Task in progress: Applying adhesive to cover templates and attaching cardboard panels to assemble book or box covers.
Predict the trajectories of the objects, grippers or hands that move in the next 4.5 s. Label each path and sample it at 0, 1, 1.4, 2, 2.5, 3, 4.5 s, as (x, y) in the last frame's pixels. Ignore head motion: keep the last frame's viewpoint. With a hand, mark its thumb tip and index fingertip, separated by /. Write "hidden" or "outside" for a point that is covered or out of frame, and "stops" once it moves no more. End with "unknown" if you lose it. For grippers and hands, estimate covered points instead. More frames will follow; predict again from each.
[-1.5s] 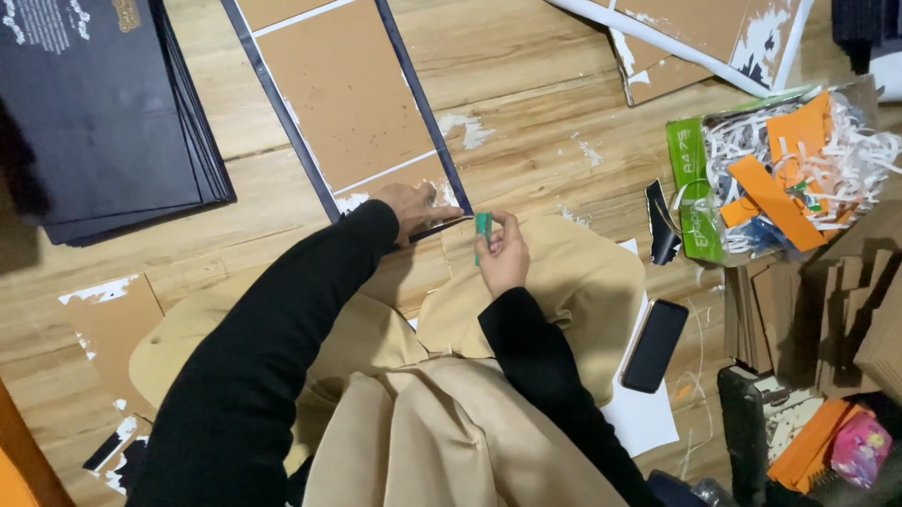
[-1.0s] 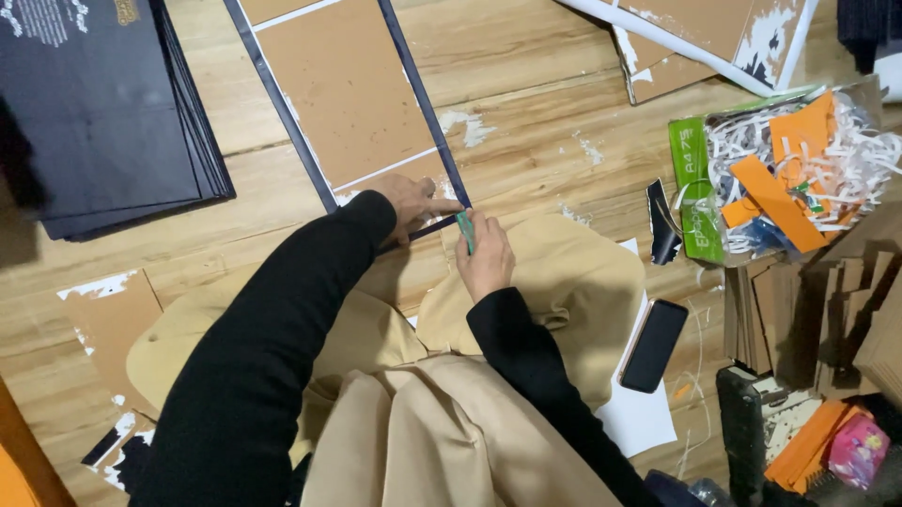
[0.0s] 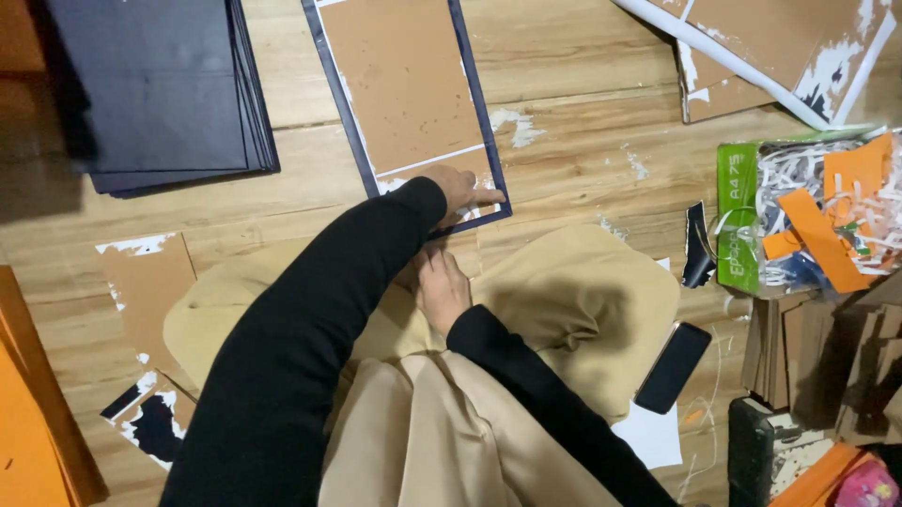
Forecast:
small green creasing tool: (469, 232) (487, 222) (557, 211) (551, 237) stops
navy cover with clean cardboard panels: (403, 82) (400, 76) (403, 77) (393, 90) outside outside (145, 10)
navy cover with white-patched cardboard panels: (768, 35) (768, 35) (768, 35) (768, 35) (768, 35) (768, 35) (492, 63)
left hand: (453, 215)/(504, 196) (462, 208)/(504, 192) (464, 220)/(499, 197) (430, 259)/(408, 190) (131, 99)/(114, 80) (182, 153)/(185, 170) (412, 173)/(420, 135)
right hand: (420, 283)/(420, 254) (489, 240)/(495, 221) (538, 218)/(570, 190) (478, 199)/(485, 206) (365, 117)/(344, 120) (238, 69)/(248, 46) (427, 147)/(425, 142)

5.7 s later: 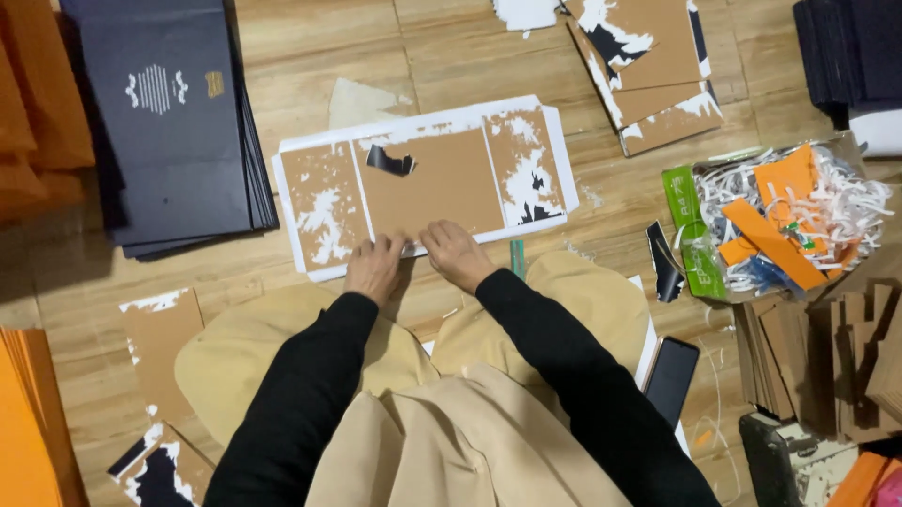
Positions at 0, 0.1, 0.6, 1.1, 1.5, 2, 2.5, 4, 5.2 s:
small green creasing tool: (517, 259) (517, 259) (517, 259) (517, 259) (517, 259) (517, 259) (517, 259) (563, 202) (428, 235)
navy cover with white-patched cardboard panels: (426, 183) (422, 184) (431, 190) (428, 189) (421, 189) (415, 194) (412, 196) (413, 197) (422, 191)
small black paper scrap: (390, 162) (390, 162) (424, 122) (618, 225) stops
left hand: (394, 262)/(395, 241) (410, 257)/(405, 221) (421, 252)/(401, 216) (419, 244)/(399, 214) (417, 248)/(398, 210) (451, 244)/(446, 168) (492, 230)/(466, 159) (478, 236)/(461, 164) (421, 245)/(400, 184)
right hand: (430, 245)/(425, 237) (422, 253)/(417, 231) (437, 148)/(437, 138) (508, 228)/(531, 208) (456, 247)/(467, 211) (512, 230)/(521, 198) (519, 220)/(529, 197) (557, 220)/(566, 202) (430, 259)/(431, 241)

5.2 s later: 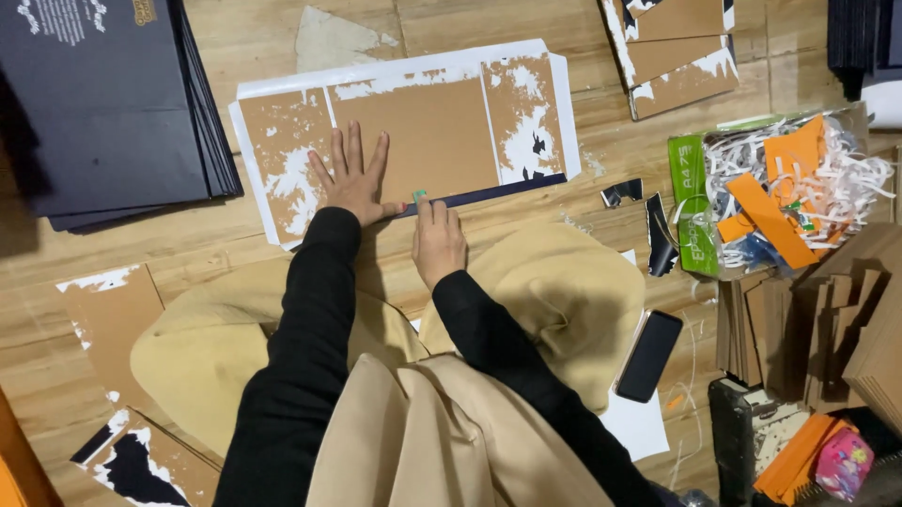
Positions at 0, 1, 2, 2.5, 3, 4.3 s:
small green creasing tool: (420, 199) (420, 203) (482, 206) (319, 236) hidden (563, 170)
left hand: (411, 208)/(386, 135) (396, 215)/(380, 135) (326, 227)/(306, 144) (319, 226)/(301, 141) stops
right hand: (421, 223)/(422, 204) (429, 225)/(429, 204) (473, 215)/(482, 195) (324, 264)/(321, 247) (352, 257)/(337, 235) (554, 174)/(569, 159)

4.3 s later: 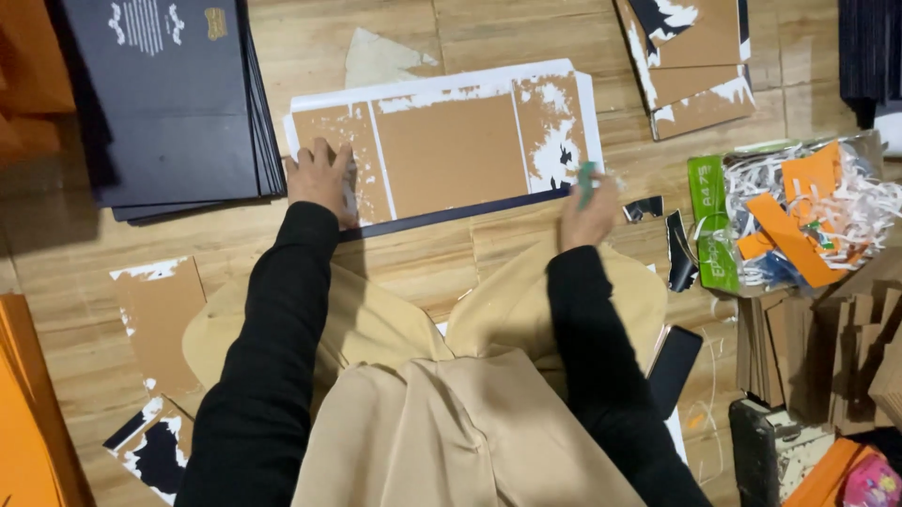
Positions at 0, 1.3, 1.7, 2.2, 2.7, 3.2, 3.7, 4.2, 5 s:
small green creasing tool: (585, 184) (642, 196) (638, 203) stops
navy cover with white-patched cardboard panels: (448, 151) (447, 149) (446, 148) (456, 141) (596, 68) (448, 127) (448, 142) (448, 143) (452, 137)
left hand: (354, 224)/(345, 149) (463, 232)/(457, 185) (461, 235)/(455, 190) (472, 188)/(491, 158) (543, 33)/outside (442, 230)/(462, 199) (427, 209)/(426, 194) (363, 212)/(350, 183) (502, 206)/(493, 141)
right hand: (575, 188)/(591, 175) (623, 192)/(656, 196) (532, 188)/(523, 206) (540, 162)/(543, 169) (607, 98)/(599, 87) (458, 178)/(444, 164) (459, 207)/(463, 195) (460, 211)/(477, 183) (544, 198)/(562, 178)

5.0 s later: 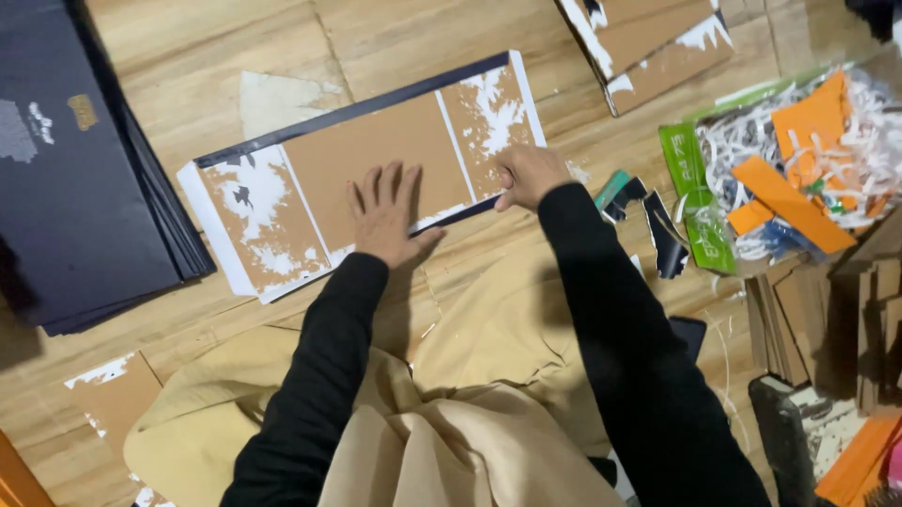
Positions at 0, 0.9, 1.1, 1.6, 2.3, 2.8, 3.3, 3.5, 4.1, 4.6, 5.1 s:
small green creasing tool: (610, 190) (571, 186) (471, 200) (531, 180) (515, 192) (516, 187) (491, 205) (322, 256) (267, 259) (228, 261) (498, 193)
navy cover with white-patched cardboard panels: (375, 169) (376, 171) (376, 172) (374, 173) (375, 179) (373, 178) (369, 180) (373, 177) (363, 173) (358, 163) (377, 169)
left hand: (444, 235)/(418, 166) (465, 210)/(439, 147) (466, 213)/(441, 148) (445, 223)/(420, 153) (383, 241)/(363, 185) (380, 242)/(359, 185) (323, 261)/(296, 202) (311, 258)/(302, 197) (333, 249)/(287, 193) (264, 209)/(281, 175) (298, 202)/(302, 178)
right hand: (496, 209)/(511, 184) (568, 208)/(582, 190) (487, 232)/(485, 203) (529, 203)/(533, 171) (512, 212)/(514, 182) (510, 206)/(515, 186) (474, 227)/(482, 202) (334, 293)/(316, 264) (323, 293)/(319, 275) (324, 273)/(316, 258) (503, 217)/(503, 198)

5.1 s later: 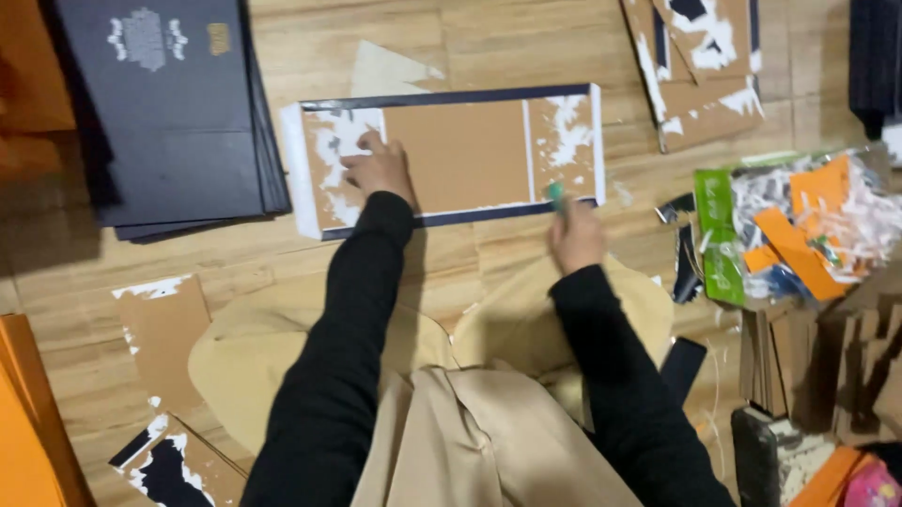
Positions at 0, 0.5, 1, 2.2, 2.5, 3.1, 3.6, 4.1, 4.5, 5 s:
small green creasing tool: (557, 199) (640, 187) (640, 187) (640, 187) (607, 184) (515, 209) (452, 247) (439, 254) (427, 260) (418, 257)
navy cover with white-patched cardboard panels: (455, 156) (471, 154) (462, 124) (407, 102) stops
left hand: (378, 172)/(385, 151) (513, 241)/(505, 193) (452, 190)/(462, 155) (462, 232)/(456, 223) (462, 227)/(454, 219) (458, 227)/(454, 222) (450, 219)/(452, 217) (452, 216)/(451, 212) (411, 243)/(418, 214) (413, 238)/(421, 216)
right hand: (559, 220)/(562, 203) (599, 119)/(611, 93) (568, 169)/(568, 163) (529, 170)/(550, 136) (599, 187)/(618, 168) (508, 210)/(519, 204) (445, 249)/(453, 239) (430, 260)/(437, 259) (424, 268)/(429, 248) (418, 276)/(417, 264)

